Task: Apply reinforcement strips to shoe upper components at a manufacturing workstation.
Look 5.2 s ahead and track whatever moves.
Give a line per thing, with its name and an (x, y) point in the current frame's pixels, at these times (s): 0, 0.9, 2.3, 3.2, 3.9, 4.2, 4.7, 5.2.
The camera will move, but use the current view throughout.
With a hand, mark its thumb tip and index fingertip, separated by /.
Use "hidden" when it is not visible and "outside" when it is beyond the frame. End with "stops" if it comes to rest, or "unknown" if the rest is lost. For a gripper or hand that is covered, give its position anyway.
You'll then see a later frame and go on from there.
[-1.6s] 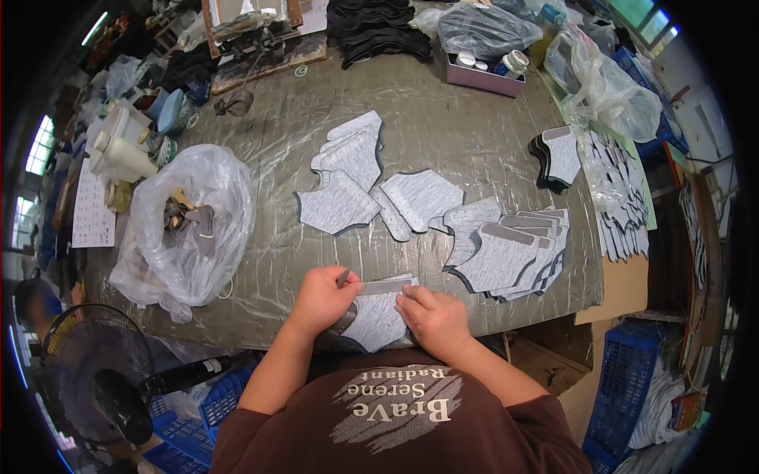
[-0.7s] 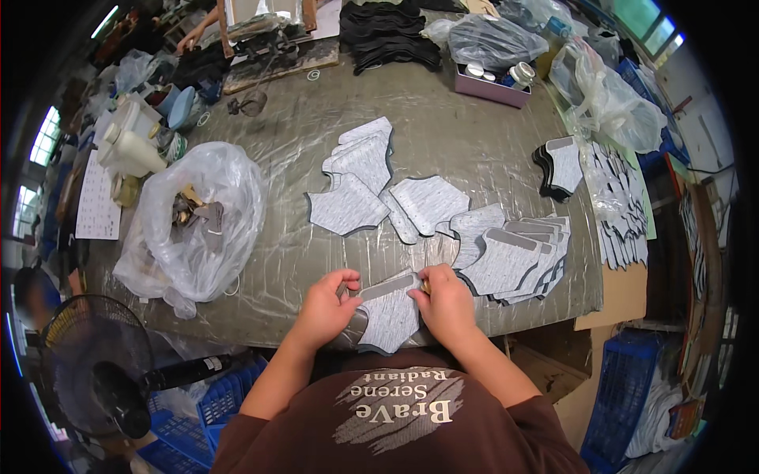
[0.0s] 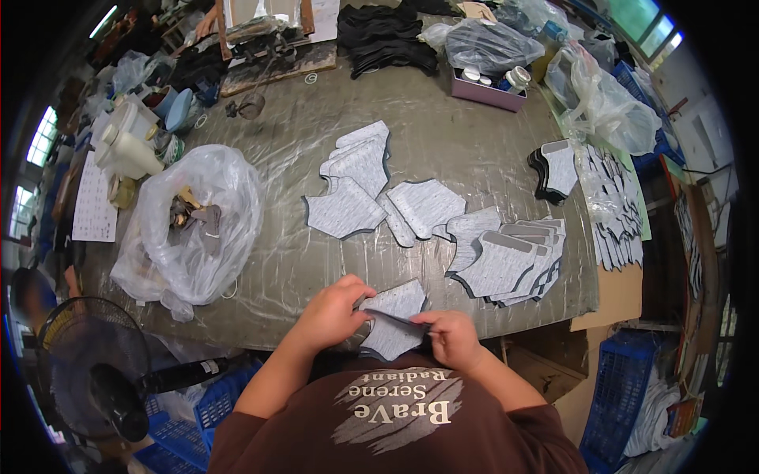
grey fabric shoe panel: (391, 333) (491, 275) (491, 275) (491, 275) (491, 275) (491, 275) (491, 275) hidden
grey fabric shoe panel: (401, 297) (401, 297) (387, 316) (385, 316) (388, 316) (387, 322) (412, 311) (475, 279)
dark grey reinforcement strip: (391, 316) (493, 250) (493, 250) (493, 250) (493, 250) (493, 250) (493, 250) hidden
dark grey reinforcement strip: hidden (385, 299) (382, 285) (387, 286) (385, 287) (387, 293) (410, 298) (474, 255)
left hand: (368, 317)/(371, 295) (372, 312)/(387, 274) (354, 288)/(352, 289) (364, 288)/(361, 289) (373, 302)/(365, 291) (374, 305)/(369, 295) (387, 317)/(374, 296) (365, 312)/(381, 281)
right hand: (430, 326)/(433, 324) (390, 298)/(385, 300) (411, 312)/(414, 297) (408, 309)/(412, 297) (412, 296)/(409, 285) (408, 302)/(402, 292) (443, 299)/(442, 297) (403, 299)/(403, 294)

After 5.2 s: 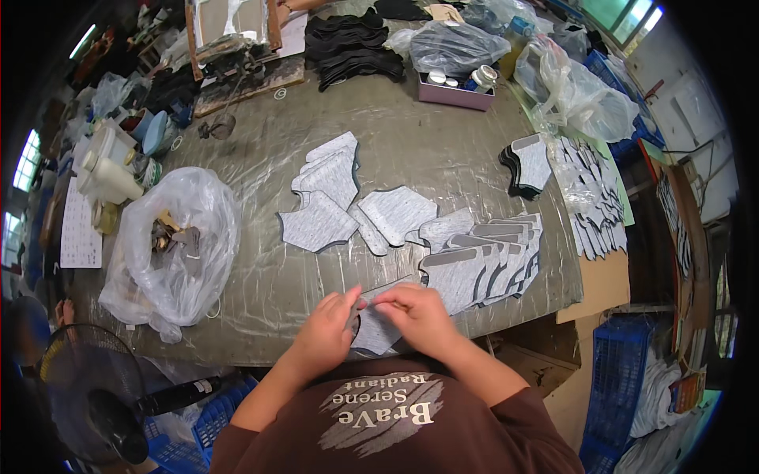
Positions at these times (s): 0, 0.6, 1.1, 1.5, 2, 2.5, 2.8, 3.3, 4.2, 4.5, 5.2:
grey fabric shoe panel: (376, 328) (376, 328) (376, 328) (376, 328) (376, 328) (364, 318) (365, 317) (364, 317) (452, 294) (441, 288) (464, 286)
grey fabric shoe panel: (397, 213) (397, 213) (397, 213) (397, 213) (397, 213) (397, 213) (397, 213) (397, 213) (397, 213) (391, 209) (354, 290)
dark grey reinforcement strip: (355, 315) (352, 317) (356, 316) (356, 313) (368, 326) (366, 290) (368, 290) (366, 291) (454, 269) (443, 260) (471, 259)
bunch of yellow backing papers: hidden (382, 318) (382, 324) (377, 333) (390, 322) (406, 343) hidden hidden hidden hidden (405, 306)
left hand: (346, 322)/(359, 291) (344, 325)/(359, 294) (349, 322)/(364, 292) (337, 299)/(350, 296) (354, 320)/(354, 313) (341, 298)/(339, 295) (343, 300)/(342, 298) (343, 301)/(342, 300) (366, 283)/(365, 265) (365, 253)/(370, 233) (363, 330)/(356, 324)
right hand: (382, 307)/(381, 302) (357, 313)/(356, 314) (361, 315)/(358, 315) (370, 306)/(369, 307) (396, 291)/(390, 297) (398, 323)/(393, 308) (402, 321)/(394, 308) (405, 325)/(395, 307) (483, 272)/(474, 257) (460, 295)/(448, 282) (426, 282)/(413, 278)

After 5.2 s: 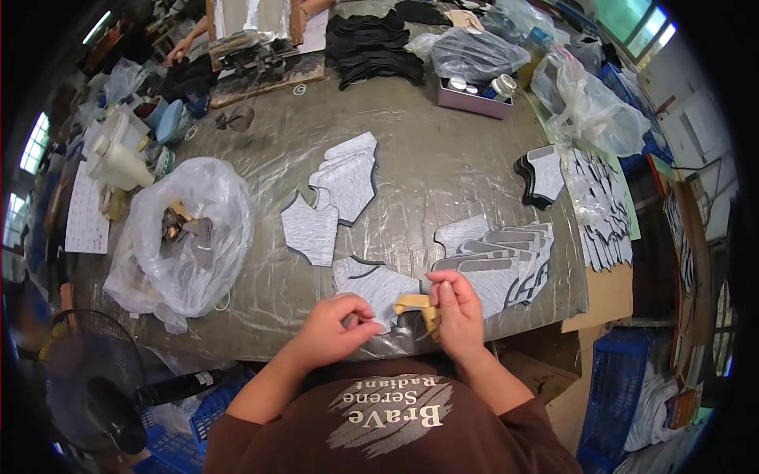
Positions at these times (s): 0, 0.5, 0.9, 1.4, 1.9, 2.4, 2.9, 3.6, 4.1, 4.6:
grey fabric shoe panel: (382, 293) (382, 293) (382, 293) (382, 293) (382, 293) (382, 293) (382, 293) (382, 293) (358, 301) (351, 316)
dark grey reinforcement strip: hidden (366, 329) (373, 325) (387, 305) (377, 312) (379, 317) (367, 327) (351, 328) (313, 282) (358, 293)
bunch of yellow backing papers: (419, 309) (418, 293) (422, 289) (410, 296) (407, 311) (414, 268) (567, 337) hidden hidden hidden
left hand: (375, 331)/(369, 325) (385, 338)/(392, 325) (388, 333)/(397, 313) (367, 324)/(388, 289) (382, 320)/(391, 293) (358, 303)/(358, 297) (353, 306)/(356, 307) (332, 309)/(331, 313) (290, 288)/(288, 286) (329, 296)/(329, 295)
right hand: (440, 286)/(428, 281) (442, 265)/(431, 270) (438, 264)/(431, 265) (389, 301)/(386, 302) (390, 303)/(391, 310) (427, 264)/(427, 261) (563, 334)/(564, 332) (553, 337)/(556, 332) (372, 350)/(365, 331) (374, 343)/(373, 320)

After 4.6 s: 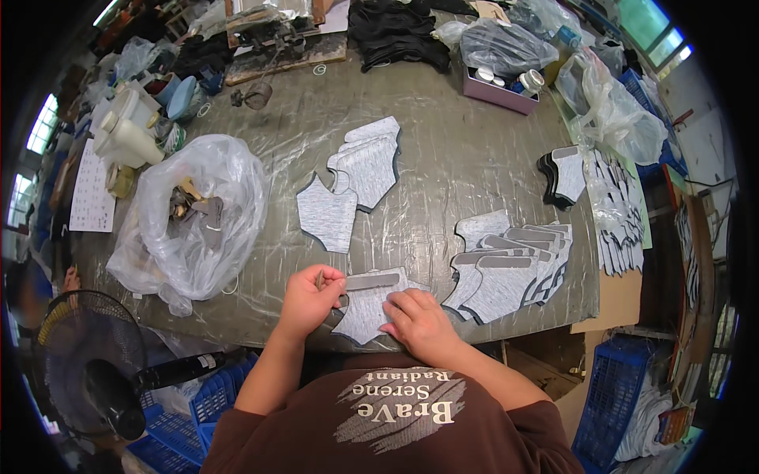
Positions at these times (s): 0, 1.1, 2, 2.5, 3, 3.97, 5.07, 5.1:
grey fabric shoe panel: (370, 307) (368, 307) (390, 315) (468, 309) (491, 288) stops
grey fabric shoe panel: (417, 287) (417, 287) (417, 287) (406, 314) (393, 323) (393, 323) (397, 311) (397, 312)
dark grey reinforcement strip: (372, 281) (371, 280) (385, 294) (467, 281) (495, 264) stops
dark grey reinforcement strip: hidden hidden hidden hidden (382, 300) (387, 311) (406, 283) (406, 284)
left hand: (342, 282)/(342, 281) (342, 284)/(342, 285) (362, 306)/(356, 296) (372, 318)/(372, 305) (376, 307)/(384, 274) (357, 296)/(364, 285) (376, 283)/(375, 276) (376, 283)/(375, 277)
right hand: (386, 333)/(386, 309) (384, 327)/(392, 314) (412, 299)/(417, 293) (488, 282)/(490, 277) (397, 303)/(392, 300) (404, 301)/(406, 300) (426, 323)/(428, 314) (426, 323)/(428, 315)

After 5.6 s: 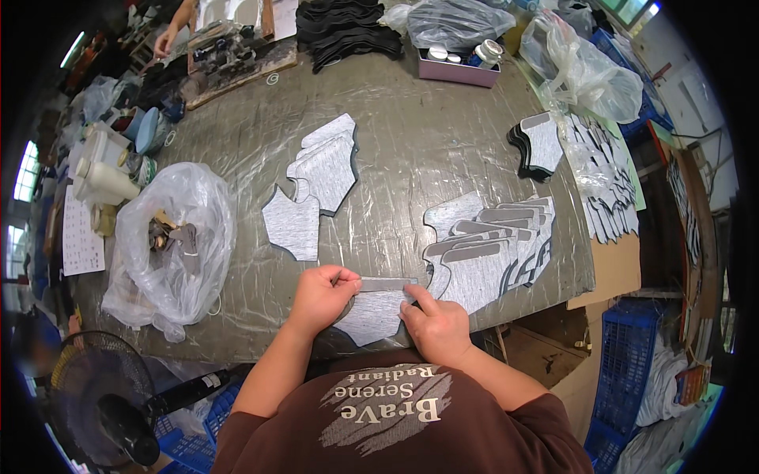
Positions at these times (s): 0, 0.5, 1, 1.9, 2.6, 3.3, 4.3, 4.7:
grey fabric shoe panel: (375, 313) (375, 312) (395, 320) (455, 283) (464, 287) stops
grey fabric shoe panel: (451, 214) (451, 214) (451, 214) (451, 214) (451, 214) (451, 214) (451, 214) (364, 306)
dark grey reinforcement strip: (385, 284) (383, 282) (402, 290) (467, 256) stops
dark grey reinforcement strip: hidden hidden hidden hidden (357, 302) (358, 303) (340, 272) (362, 275)
small wad of yellow backing papers: hidden hidden hidden hidden hidden (389, 294) (430, 273) hidden
left hand: (357, 284)/(356, 283) (357, 282)/(353, 282) (368, 286)/(359, 288) (326, 270)/(328, 266) (346, 310)/(358, 274) (346, 309)/(363, 278) (317, 285)/(313, 282) (339, 283)/(338, 283)
right hand: (410, 320)/(408, 309) (411, 320)/(411, 314) (422, 296)/(425, 279) (471, 280)/(468, 266) (361, 302)/(359, 305) (363, 303)/(361, 308) (417, 274)/(420, 271) (388, 308)/(393, 298)

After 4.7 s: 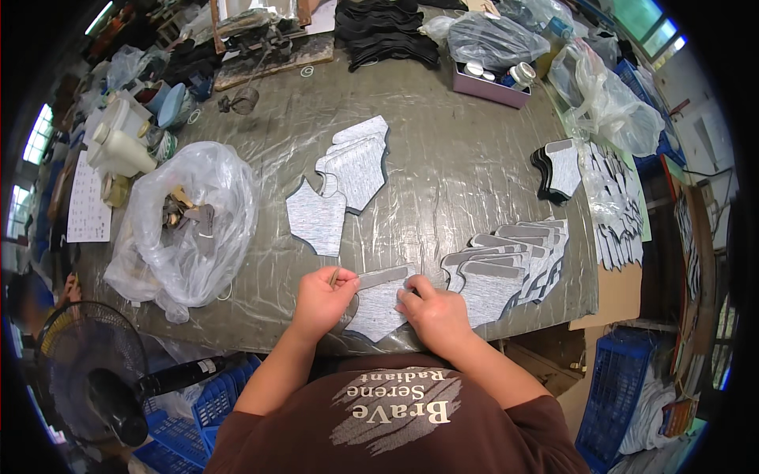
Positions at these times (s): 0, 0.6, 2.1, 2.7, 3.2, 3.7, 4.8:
grey fabric shoe panel: (378, 307) (381, 307) (500, 298) stops
grey fabric shoe panel: (315, 217) (315, 217) (390, 300) (382, 292) (382, 292) (382, 292) (374, 309)
dark grey reinforcement strip: (382, 276) (382, 276) (503, 271) stops
dark grey reinforcement strip: hidden hidden hidden (380, 300) (378, 309) (385, 305) (373, 278)
small wad of yellow backing papers: hidden hidden hidden (412, 299) (412, 298) (400, 310) hidden
left hand: (356, 282)/(354, 282) (357, 280)/(354, 281) (343, 329)/(344, 310) (361, 313)/(382, 284) (367, 315)/(387, 283) (376, 313)/(381, 307) (348, 283)/(345, 284)
right hand: (402, 311)/(407, 302) (409, 311)/(410, 303) (389, 326)/(381, 312) (385, 305)/(379, 302) (384, 303)/(381, 305) (397, 292)/(399, 298) (394, 303)/(396, 294)

